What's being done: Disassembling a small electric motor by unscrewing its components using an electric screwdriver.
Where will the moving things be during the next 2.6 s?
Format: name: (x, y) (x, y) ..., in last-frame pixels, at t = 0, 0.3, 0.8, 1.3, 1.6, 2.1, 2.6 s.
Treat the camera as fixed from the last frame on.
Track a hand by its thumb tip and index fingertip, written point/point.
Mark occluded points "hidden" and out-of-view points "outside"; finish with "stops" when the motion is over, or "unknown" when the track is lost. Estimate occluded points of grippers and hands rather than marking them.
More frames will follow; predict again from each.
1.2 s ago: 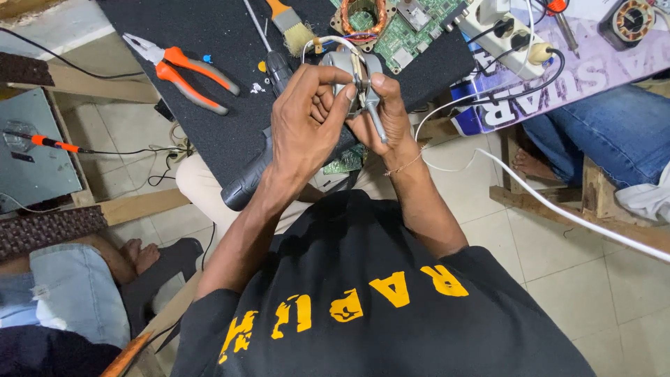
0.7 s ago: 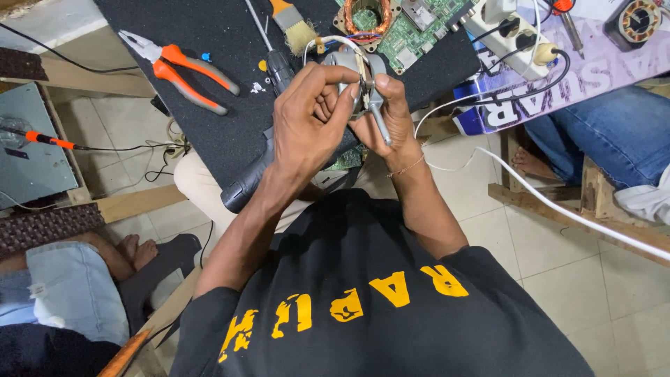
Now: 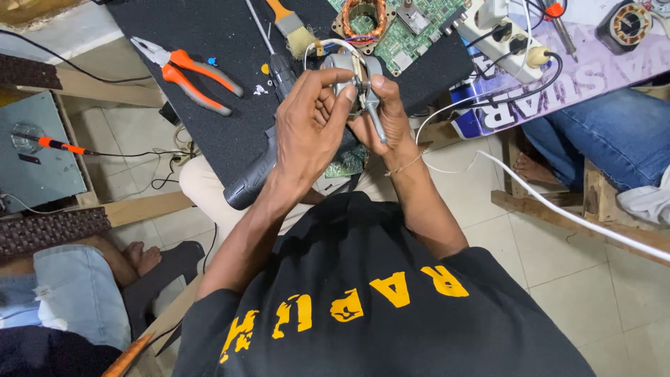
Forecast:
left hand: (349, 90)/(349, 77) (349, 91)/(354, 80) (348, 85)/(349, 77) (346, 93)/(350, 83) (348, 96)/(352, 86) (269, 138)/(273, 130) (304, 171)/(262, 125)
right hand: (373, 76)/(339, 62) (374, 78)/(341, 68) (373, 78)/(336, 65) (373, 77)/(335, 65) (373, 78)/(337, 70) (372, 80)/(330, 57) (401, 84)/(344, 54)

